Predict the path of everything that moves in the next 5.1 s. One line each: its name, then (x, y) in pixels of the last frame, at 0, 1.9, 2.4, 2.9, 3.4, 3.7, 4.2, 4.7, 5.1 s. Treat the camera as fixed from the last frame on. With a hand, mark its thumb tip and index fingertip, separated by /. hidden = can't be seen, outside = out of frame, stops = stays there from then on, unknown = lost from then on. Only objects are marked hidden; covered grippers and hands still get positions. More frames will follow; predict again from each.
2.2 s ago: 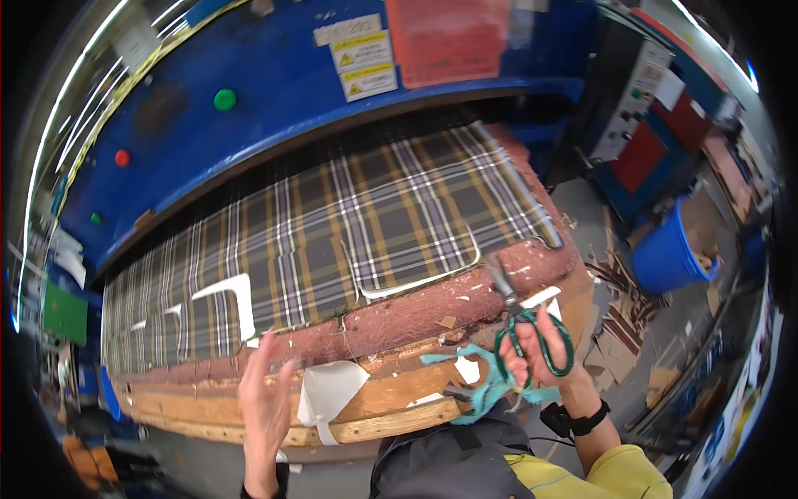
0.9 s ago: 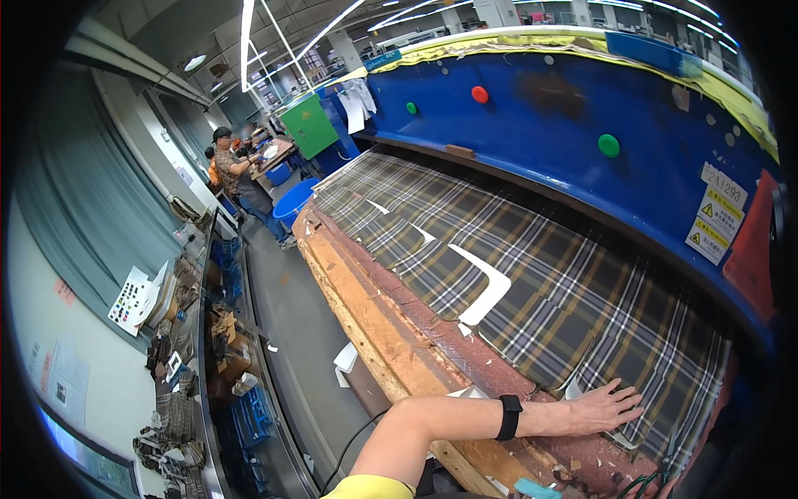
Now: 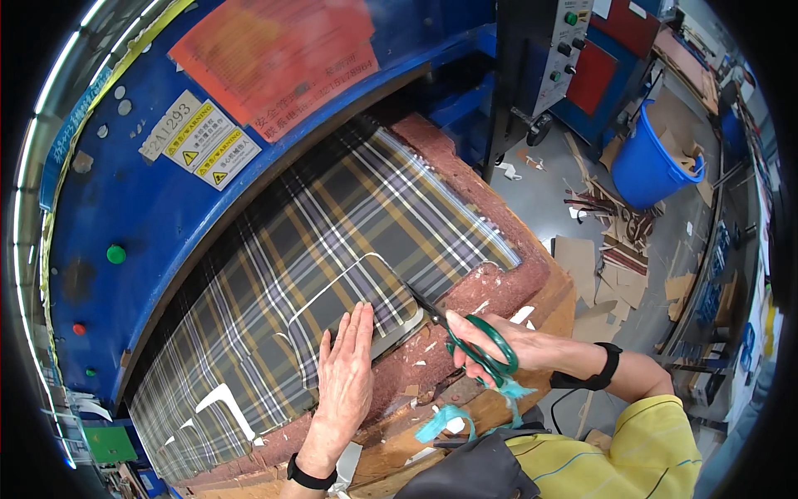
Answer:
green-handled scissors: (461, 334) (422, 427) stops
plaid fabric piece stack: (353, 318) (383, 342) (393, 329) (382, 326) (226, 313) (365, 325) (342, 292) (284, 368) (253, 389)
left hand: (350, 362)/(366, 306) (331, 333)/(303, 284) (334, 328)/(310, 276) (325, 330)/(295, 275) (270, 349)/(241, 319) (422, 381)/(409, 341) (262, 434)/(243, 417) (256, 429)/(244, 400) (253, 436)/(236, 394)
right hand: (452, 312)/(468, 365) (417, 314)/(414, 289) (414, 311)/(417, 289) (412, 304)/(414, 284) (389, 242)/(385, 257) (414, 298)/(431, 311) (364, 262)/(378, 256) (295, 354)/(308, 347) (285, 410)/(259, 386)

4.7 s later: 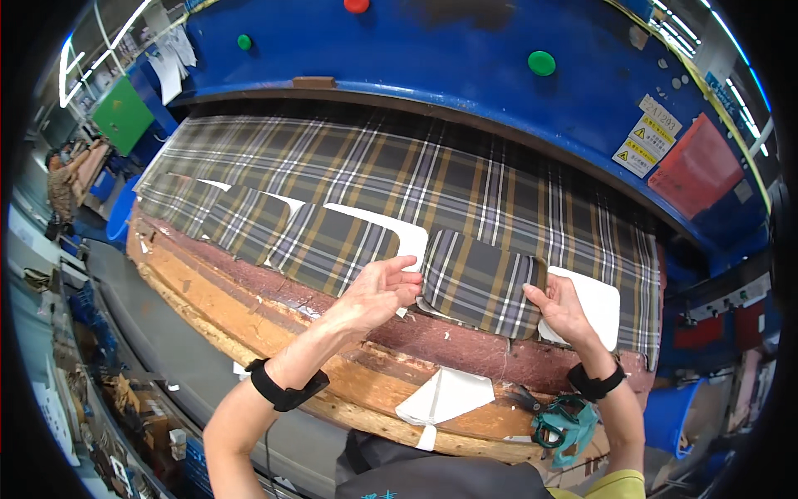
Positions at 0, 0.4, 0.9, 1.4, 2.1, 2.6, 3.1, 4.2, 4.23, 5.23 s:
plaid fabric piece stack: (480, 282) (485, 276) (418, 116) (357, 246) (268, 222) (252, 233) (252, 211) (298, 220) (308, 222) (276, 216)
plaid fabric piece: (247, 222) (247, 222) (247, 222) (247, 222) (196, 205) hidden hidden hidden hidden hidden
plaid fabric piece: (190, 203) (190, 203) (190, 203) (190, 203) (190, 203) (190, 203) (190, 203) (190, 203) (190, 203) (201, 216)
left hand: (412, 299)/(411, 261) (429, 307)/(431, 253) (260, 281)/(255, 253) (276, 262)/(285, 232) (209, 215)/(215, 203) (219, 197)/(226, 195) (204, 192)/(201, 157) (215, 205)/(222, 176) (215, 211)/(217, 181) (172, 219)/(185, 196)
right hand: (526, 288)/(528, 292) (463, 314)/(472, 274) (444, 170)/(435, 156) (308, 279)/(323, 248) (237, 238)/(238, 220) (249, 238)/(279, 226) (278, 225)/(295, 208) (291, 213)/(307, 209) (302, 216)/(319, 213) (221, 225)/(235, 228)

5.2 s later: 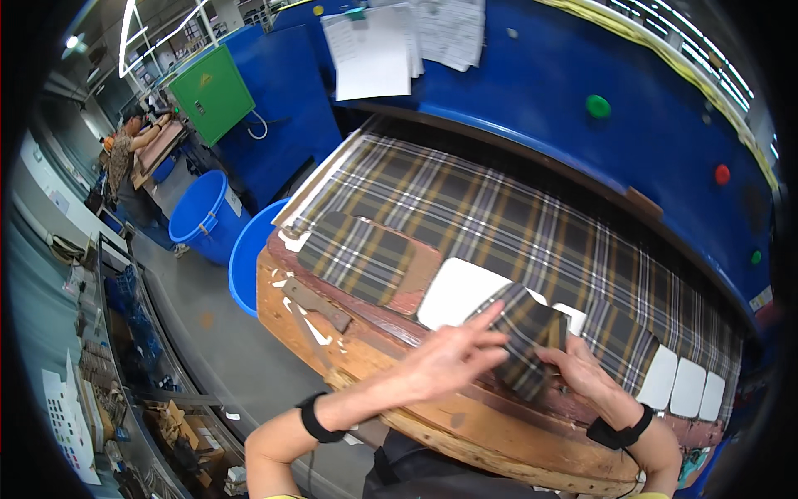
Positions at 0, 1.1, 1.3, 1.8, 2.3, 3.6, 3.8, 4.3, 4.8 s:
plaid fabric piece stack: (617, 343) (617, 343) (617, 343) (617, 343) (610, 352) (588, 343) (612, 330) (646, 345) (641, 348)
plaid fabric piece: (524, 337) (369, 269) (363, 264) (480, 288) hidden hidden hidden hidden hidden
left hand: (489, 342)/(485, 297) (328, 265)/(332, 225) (321, 277)/(313, 236) (424, 285)/(413, 254) (582, 343)/(565, 298) (562, 355)/(569, 315) (577, 326)/(561, 272) (535, 372)/(581, 339) (547, 377)/(586, 347)
right hand: (542, 347)/(538, 343) (414, 261)/(427, 240) (408, 274)/(413, 263) (530, 297)/(544, 274) (643, 360)/(657, 359) (612, 363)/(612, 356) (637, 353)/(630, 348) (671, 362)/(666, 356) (668, 364)/(661, 361)

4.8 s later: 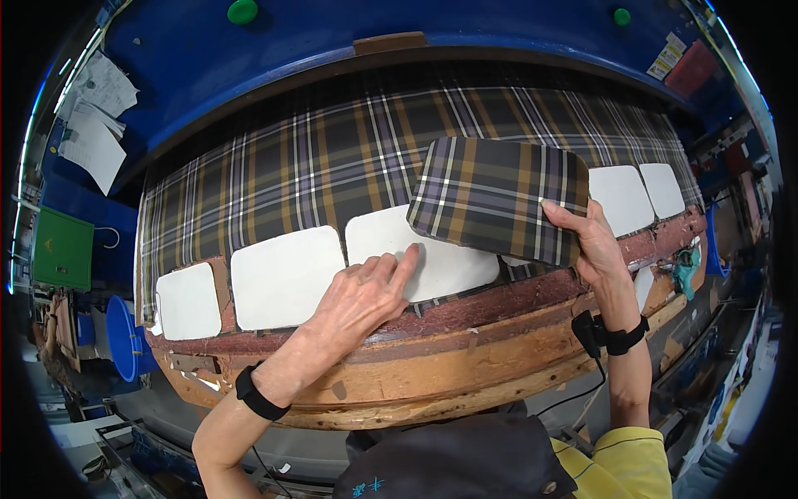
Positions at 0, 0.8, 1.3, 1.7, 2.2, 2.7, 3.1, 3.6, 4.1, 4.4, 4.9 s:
plaid fabric piece stack: (499, 200) (451, 235) (419, 252) (395, 296) (339, 302) (326, 435) outside outside outside outside outside
left hand: (398, 300)/(413, 247) (343, 238)/(336, 226) (369, 266)/(323, 213) (331, 325)/(259, 285) (340, 293)/(315, 247) (325, 445)/(339, 391) outside/(375, 484) outside outside outside outside
right hand: (549, 201)/(542, 197) (495, 232)/(501, 226) (465, 259)/(472, 226) (453, 283)/(444, 247) (406, 270)/(404, 231) (435, 373)/(436, 313) (436, 457)/(425, 426) outside/(368, 498) outside outside outside

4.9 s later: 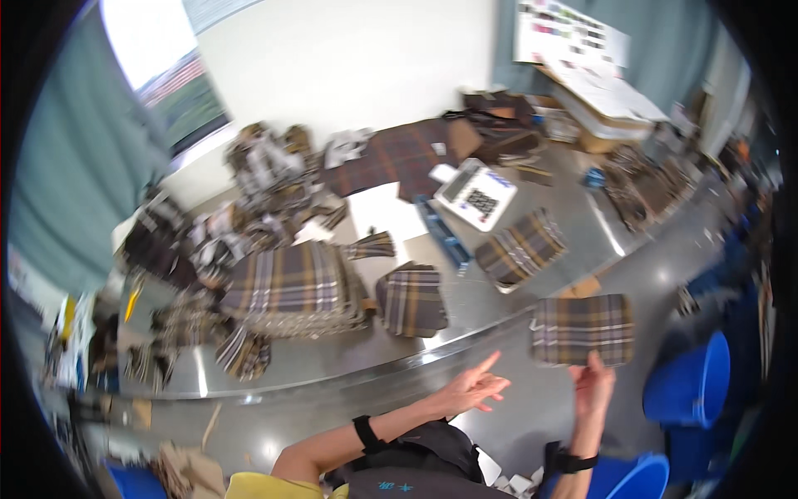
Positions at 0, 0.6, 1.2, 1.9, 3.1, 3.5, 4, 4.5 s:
plaid fabric piece stack: (582, 331) (592, 234) (584, 231) (584, 231) hidden hidden hidden hidden
left hand: (499, 383)/(493, 353) (399, 390)/(389, 377) (212, 326)/(205, 318) (227, 317)/(229, 297) unknown
right hand: (594, 352)/(592, 356) (605, 249)/(598, 249) (563, 363)/(555, 367) (444, 443)/(443, 445) outside unknown

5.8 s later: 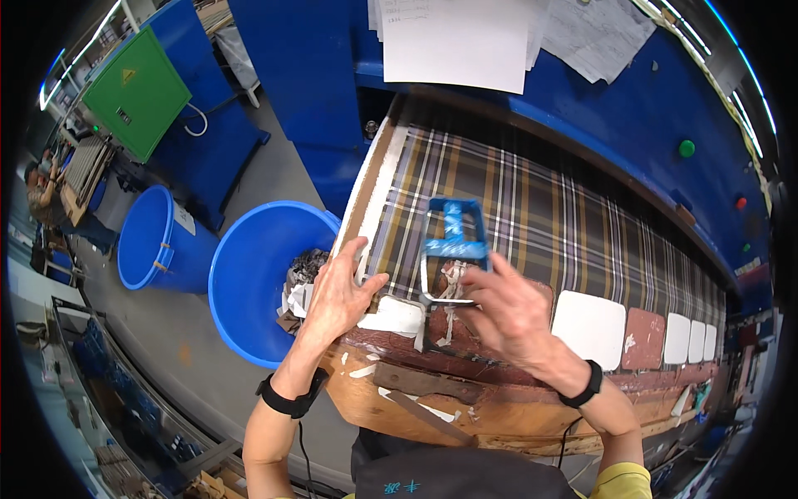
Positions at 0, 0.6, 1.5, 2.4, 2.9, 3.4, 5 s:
blue metal cutting die: (454, 247) (414, 245) (407, 252) (414, 254) (412, 256) (420, 257) (407, 259)
left hand: (381, 275)/(360, 240) (369, 287)/(361, 237) (384, 298)/(388, 273) (384, 303)/(371, 242) (378, 304)/(379, 255) (376, 300)/(395, 271) (371, 305)/(386, 277)
right hand: (466, 309)/(471, 301) (420, 285)/(428, 264) (455, 233)/(441, 213) (441, 330)/(448, 293) (425, 344)/(445, 294) (430, 348)/(448, 295) (419, 350)/(437, 294)

